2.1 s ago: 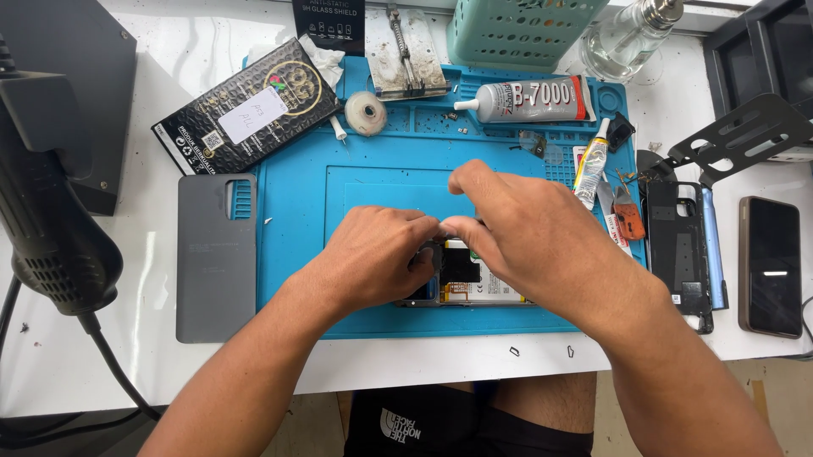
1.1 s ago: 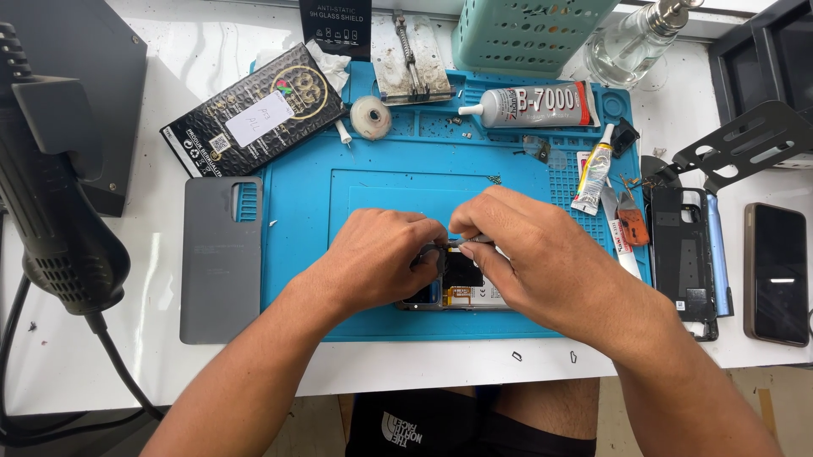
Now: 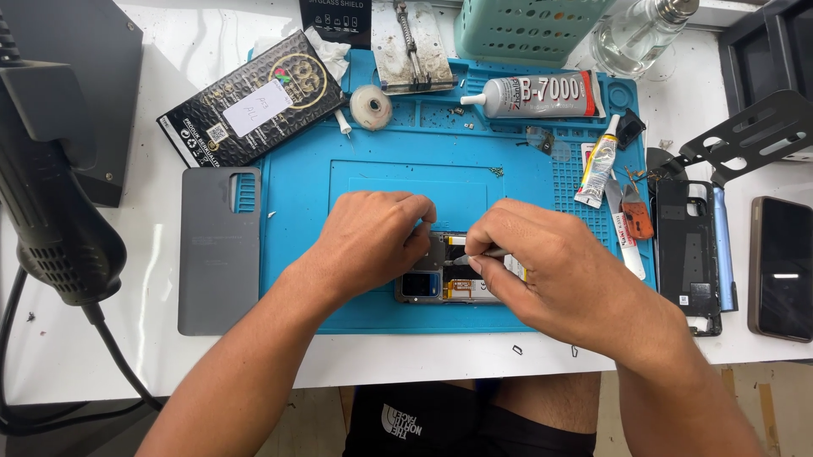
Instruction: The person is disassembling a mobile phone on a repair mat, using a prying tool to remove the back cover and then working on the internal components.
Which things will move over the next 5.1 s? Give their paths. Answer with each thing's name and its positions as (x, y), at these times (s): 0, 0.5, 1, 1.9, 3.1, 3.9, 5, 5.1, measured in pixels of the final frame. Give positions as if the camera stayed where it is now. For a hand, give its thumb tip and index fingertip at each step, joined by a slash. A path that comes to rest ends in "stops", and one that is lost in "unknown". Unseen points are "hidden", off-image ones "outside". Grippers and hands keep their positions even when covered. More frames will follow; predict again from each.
small silver precision screwdriver: (475, 258) (473, 260) (467, 264) (460, 252) (454, 250) (455, 263) (460, 264) (455, 269)
left hand: (417, 227)/(420, 225) (408, 194)/(403, 196) (411, 179)/(409, 183) (434, 235)/(437, 221) (424, 261)/(426, 254) (425, 261)/(426, 259) (416, 266)/(423, 269) (413, 267)/(415, 269)
right hand: (483, 261)/(481, 265) (469, 258)/(473, 251) (463, 264)/(472, 252) (466, 263)/(464, 252) (451, 257)/(476, 248) (460, 267)/(468, 259) (463, 273)/(461, 261) (468, 278)/(458, 269)

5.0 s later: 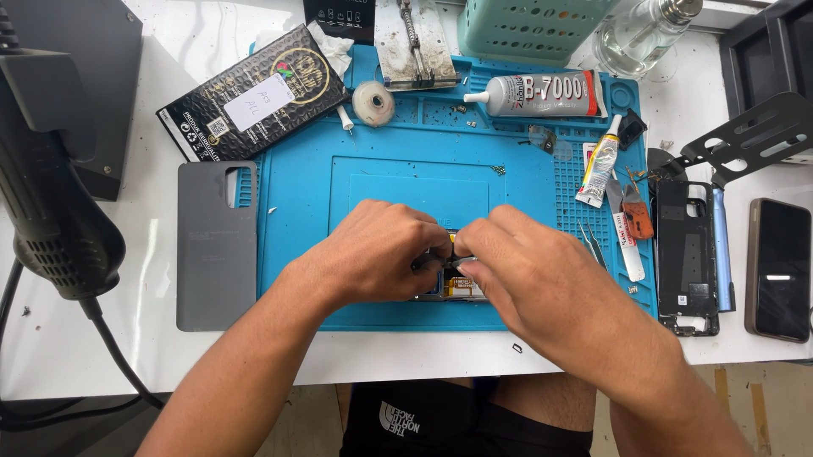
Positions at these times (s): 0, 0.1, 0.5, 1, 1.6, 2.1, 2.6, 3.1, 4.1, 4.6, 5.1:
small silver precision screwdriver: (465, 260) (460, 265) (471, 261) (483, 255) (489, 262) (488, 262) (487, 263) (488, 268) (495, 290) (467, 295) (465, 296)
left hand: (419, 263)/(426, 265) (417, 264)/(418, 266) (424, 273)/(424, 272) (442, 299)/(429, 269) (444, 283)/(431, 266) (439, 286)/(433, 264) (441, 290)/(434, 265) (424, 268)/(430, 266) (419, 258)/(423, 265) (417, 197)/(415, 203) (416, 174)/(421, 171)
right hand: (468, 269)/(466, 258) (473, 275)/(463, 265) (464, 269)/(459, 251) (464, 262)/(465, 247) (474, 276)/(473, 253) (478, 268)/(483, 253) (479, 270)/(483, 252) (483, 273)/(485, 262) (484, 294)/(484, 288) (455, 295)/(470, 275) (468, 296)/(473, 299)

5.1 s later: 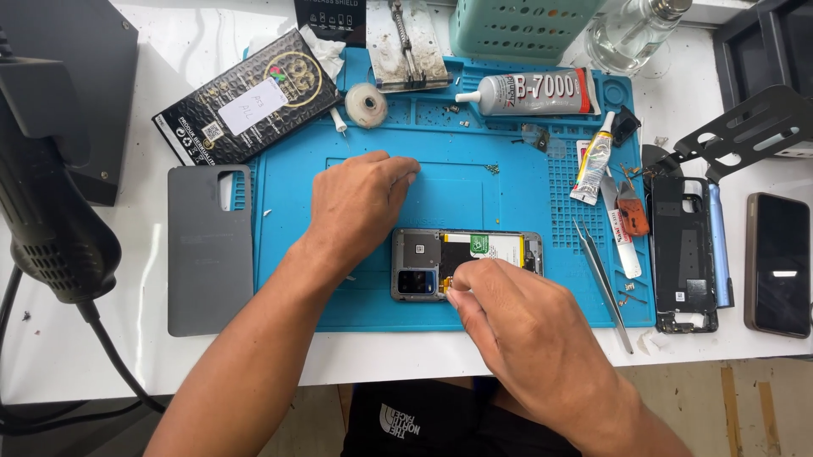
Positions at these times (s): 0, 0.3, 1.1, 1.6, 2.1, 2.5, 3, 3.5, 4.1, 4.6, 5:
left hand: (408, 174)/(413, 171) (404, 176)/(413, 170) (395, 188)/(415, 166) (399, 192)/(408, 165) (423, 248)/(430, 246) (425, 241)/(419, 232) (422, 247)/(427, 243) (421, 254)/(431, 246) (426, 274)/(436, 269) (426, 279)/(436, 274) (422, 293)/(430, 300)
right hand: (457, 293)/(462, 296) (451, 303)/(443, 294) (453, 301)/(452, 293) (453, 305)/(448, 297) (445, 309)/(462, 286) (464, 302)/(457, 291) (454, 286)/(469, 281) (452, 300)/(462, 278) (455, 304)/(453, 284) (462, 297)/(473, 294) (459, 302)/(478, 293)

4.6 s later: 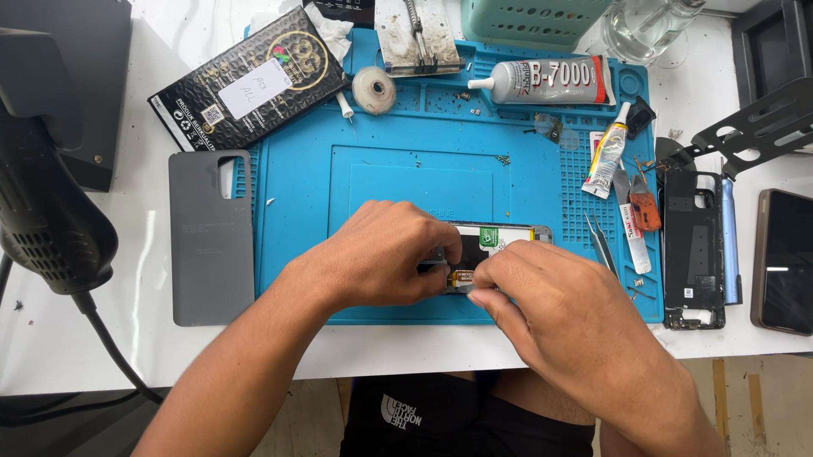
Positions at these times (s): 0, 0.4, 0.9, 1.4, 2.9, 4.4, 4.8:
small silver precision screwdriver: (470, 288) (485, 289) (487, 289) (486, 289) (471, 293) (425, 298) (424, 294)
left hand: (436, 273)/(446, 268) (431, 287)/(439, 294) (428, 290)/(437, 289) (432, 291)/(436, 287) (418, 213)/(403, 231) (418, 168)/(420, 161) (428, 173)/(421, 156)
right hand: (476, 293)/(487, 290) (473, 298)/(492, 289) (481, 298)/(491, 289) (477, 297)/(495, 288) (460, 299)/(470, 293) (443, 314)/(438, 308) (424, 307)/(441, 286)

